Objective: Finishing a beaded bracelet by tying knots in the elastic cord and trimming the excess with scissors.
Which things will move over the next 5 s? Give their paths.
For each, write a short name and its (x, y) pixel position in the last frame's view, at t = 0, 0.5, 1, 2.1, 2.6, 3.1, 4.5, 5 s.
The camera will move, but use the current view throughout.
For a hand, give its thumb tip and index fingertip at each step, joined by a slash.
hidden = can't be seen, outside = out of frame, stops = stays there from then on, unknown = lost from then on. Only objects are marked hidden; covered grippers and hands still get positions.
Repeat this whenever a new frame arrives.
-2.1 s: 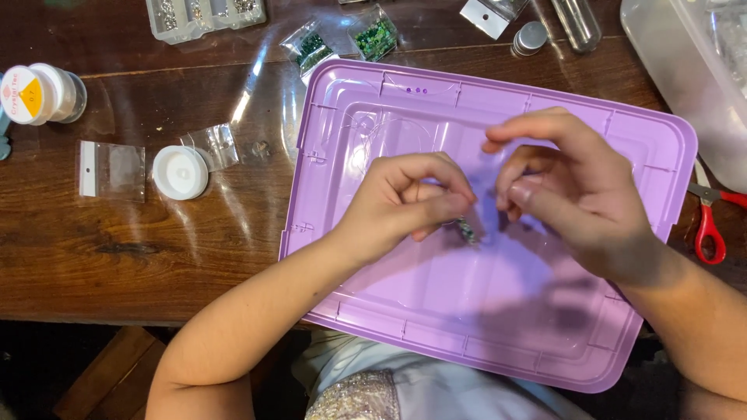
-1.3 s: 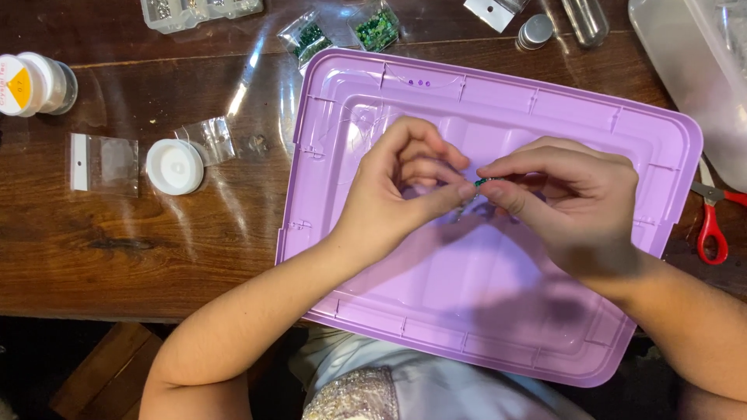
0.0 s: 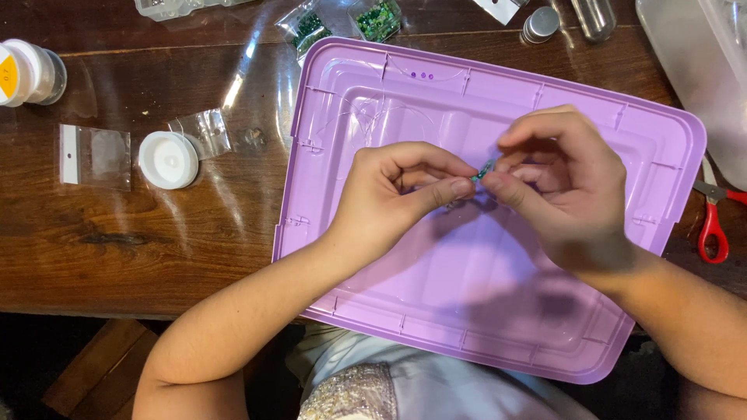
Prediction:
green beaded bracelet: (474, 184) (468, 178) (464, 209) (476, 201) (468, 183) (480, 215) (483, 230) (487, 194)
left hand: (467, 189)/(469, 172) (445, 160)/(440, 189) (466, 194)/(479, 181) (466, 196)/(453, 187) (473, 226)/(456, 244) (478, 202)/(473, 202) (467, 231)/(451, 243) (471, 210)/(454, 220)
right hand: (488, 176)/(507, 154) (486, 182)/(485, 174) (512, 180)/(512, 182) (497, 240)/(477, 240) (474, 230)/(474, 221) (493, 221)/(499, 221) (487, 216)/(478, 205) (509, 211)/(502, 216)

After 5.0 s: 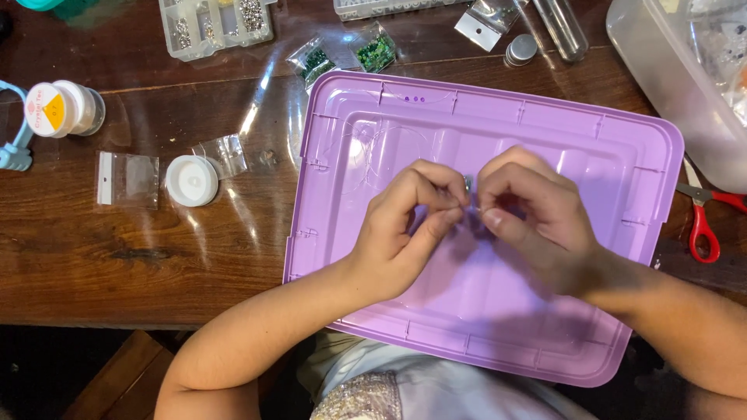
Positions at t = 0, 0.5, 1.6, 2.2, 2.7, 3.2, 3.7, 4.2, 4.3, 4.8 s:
green beaded bracelet: (467, 196) (469, 187) (455, 185) (453, 176) (458, 192) (458, 208) (463, 216) (458, 222) (458, 218) (458, 202)
left hand: (451, 209)/(438, 219) (440, 197)/(437, 196) (429, 180)/(427, 193) (404, 159)/(397, 171) (437, 188)/(437, 187) (440, 204)/(429, 214) (426, 199)/(404, 206) (448, 211)/(437, 229) stops
right hand: (487, 211)/(485, 217) (500, 199)/(495, 203) (510, 182)/(510, 194) (551, 199)/(551, 205) (522, 206)/(525, 216) (478, 203)/(470, 211) (491, 238)/(487, 243) (487, 4)/(494, 0) (467, 0)/(492, 2) outside

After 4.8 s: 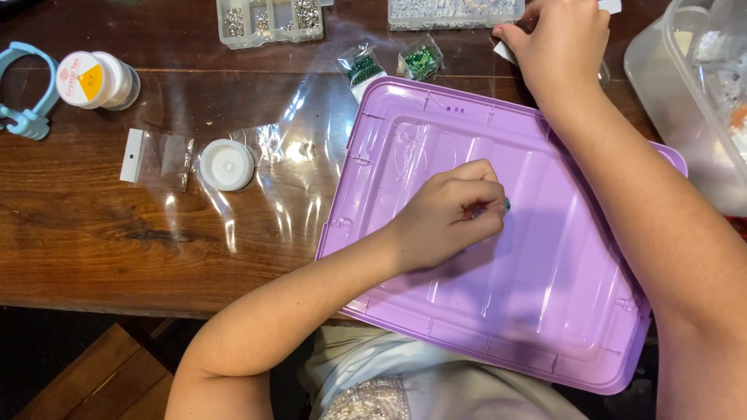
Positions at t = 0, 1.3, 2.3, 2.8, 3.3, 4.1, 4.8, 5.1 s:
green beaded bracelet: (507, 204) (488, 184) (485, 194) (486, 185) (469, 193) (484, 187) stops
left hand: (496, 216)/(487, 227) (481, 176)/(468, 195) (476, 197)/(447, 215) (477, 187)/(444, 208) (461, 153)/(457, 168) (458, 144)/(475, 148) (461, 148)/(473, 145) (474, 165)/(472, 144)
right hand: (496, 27)/(528, 33) (486, 168)/(479, 140) (499, 208)/(501, 213) (498, 213)/(499, 215) (507, 170)/(506, 172) (519, 149)/(517, 147) (521, 146)/(519, 145) (523, 144)/(520, 141)

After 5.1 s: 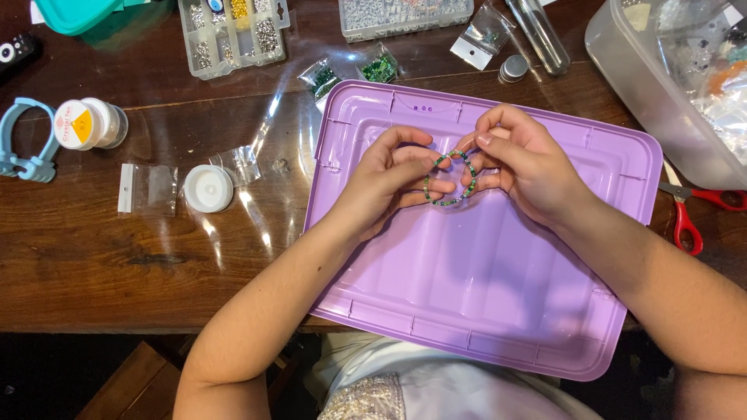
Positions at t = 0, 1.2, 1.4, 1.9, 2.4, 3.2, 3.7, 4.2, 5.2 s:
green beaded bracelet: (449, 178) (457, 189) (451, 191) (448, 186) (438, 192) (447, 183) (448, 220) (443, 245) (457, 223)
red-handled scissors: (684, 202) (684, 202) (684, 202) (684, 202) (684, 202) (684, 202) (684, 202) (684, 202) (741, 292)
left hand: (429, 163)/(431, 142) (440, 177)/(446, 161) (448, 178)/(448, 161) (435, 181)/(429, 189) (433, 184)/(402, 200) (433, 179)/(407, 203) (448, 204)/(412, 191) (458, 232)/(473, 214) (456, 229)/(477, 194)
right hand: (479, 137)/(478, 134) (461, 164)/(460, 162) (457, 168)/(455, 166) (463, 160)/(457, 163) (460, 181)/(457, 181) (459, 197)/(458, 184) (457, 194)/(446, 193) (660, 192)/(651, 184) (712, 303)/(733, 265)

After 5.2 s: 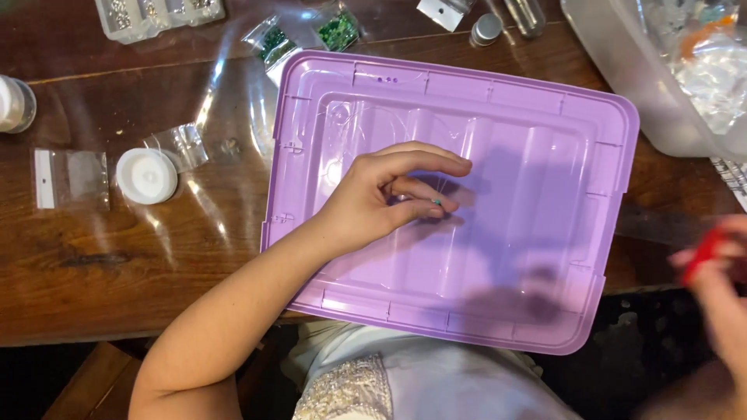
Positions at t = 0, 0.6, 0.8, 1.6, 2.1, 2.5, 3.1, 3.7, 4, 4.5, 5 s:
green beaded bracelet: (438, 204) (440, 231) (435, 233) (430, 237) (426, 237) (425, 238) (383, 223) (376, 178) (424, 172) (433, 168) (436, 166)
red-handled scissors: (703, 254) (494, 240) (487, 237) (491, 239) (491, 239) (492, 238) (515, 227) (476, 166) (466, 174) (479, 175) (492, 162)
left hand: (437, 210)/(459, 172) (445, 237)/(471, 190) (446, 235)/(471, 191) (444, 238)/(471, 192) (443, 239)/(472, 191) (442, 239)/(471, 192) (398, 214)/(426, 163) (381, 180)/(355, 140) (417, 189)/(385, 154) (423, 188)/(426, 169) (421, 179)/(420, 175)
right hand: (675, 266)/(695, 229) (508, 276)/(470, 243) (497, 275)/(464, 241) (500, 265)/(469, 241) (500, 266)/(473, 244) (499, 263)/(471, 242) (518, 272)/(494, 232) (445, 198)/(460, 151) (428, 187)/(442, 151) (440, 181)/(460, 149) (445, 171)/(473, 142)

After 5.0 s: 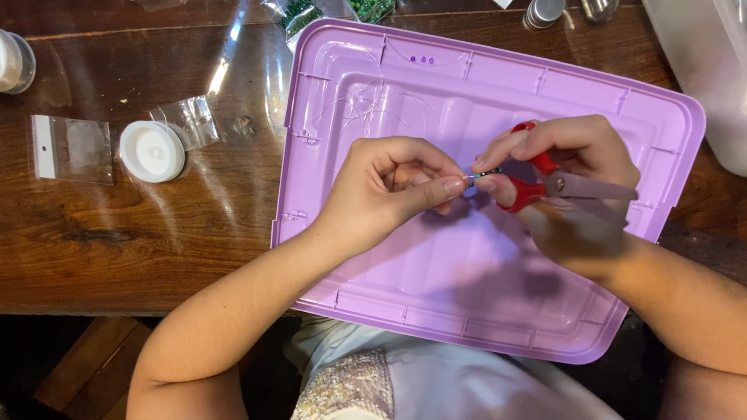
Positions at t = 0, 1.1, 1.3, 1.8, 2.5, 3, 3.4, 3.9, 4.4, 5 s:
green beaded bracelet: (481, 176) (470, 180) (464, 166) (453, 162) (415, 159) (408, 158) (416, 156) (415, 156) (408, 154) (436, 152)
red-handled scissors: (552, 181) (552, 128) (561, 152) (526, 170) (520, 175) (521, 174) (517, 173) (513, 172) (517, 170) (525, 172)
left hand: (461, 188)/(459, 183) (458, 197)/(461, 186) (453, 188)/(459, 173) (439, 180)/(454, 171) (435, 182)/(450, 167) (432, 180)/(451, 167) (434, 178)/(455, 165) (434, 176)/(456, 163) (429, 174)/(451, 161) (431, 173)/(445, 160)
right hand: (492, 184)/(531, 153) (491, 173)/(512, 125) (510, 174)/(551, 119) (516, 186)/(546, 132) (520, 184)/(547, 139) (524, 175)/(550, 146) (524, 177)/(546, 146) (518, 177)/(544, 152) (527, 173)/(552, 157) (541, 176)/(563, 170)

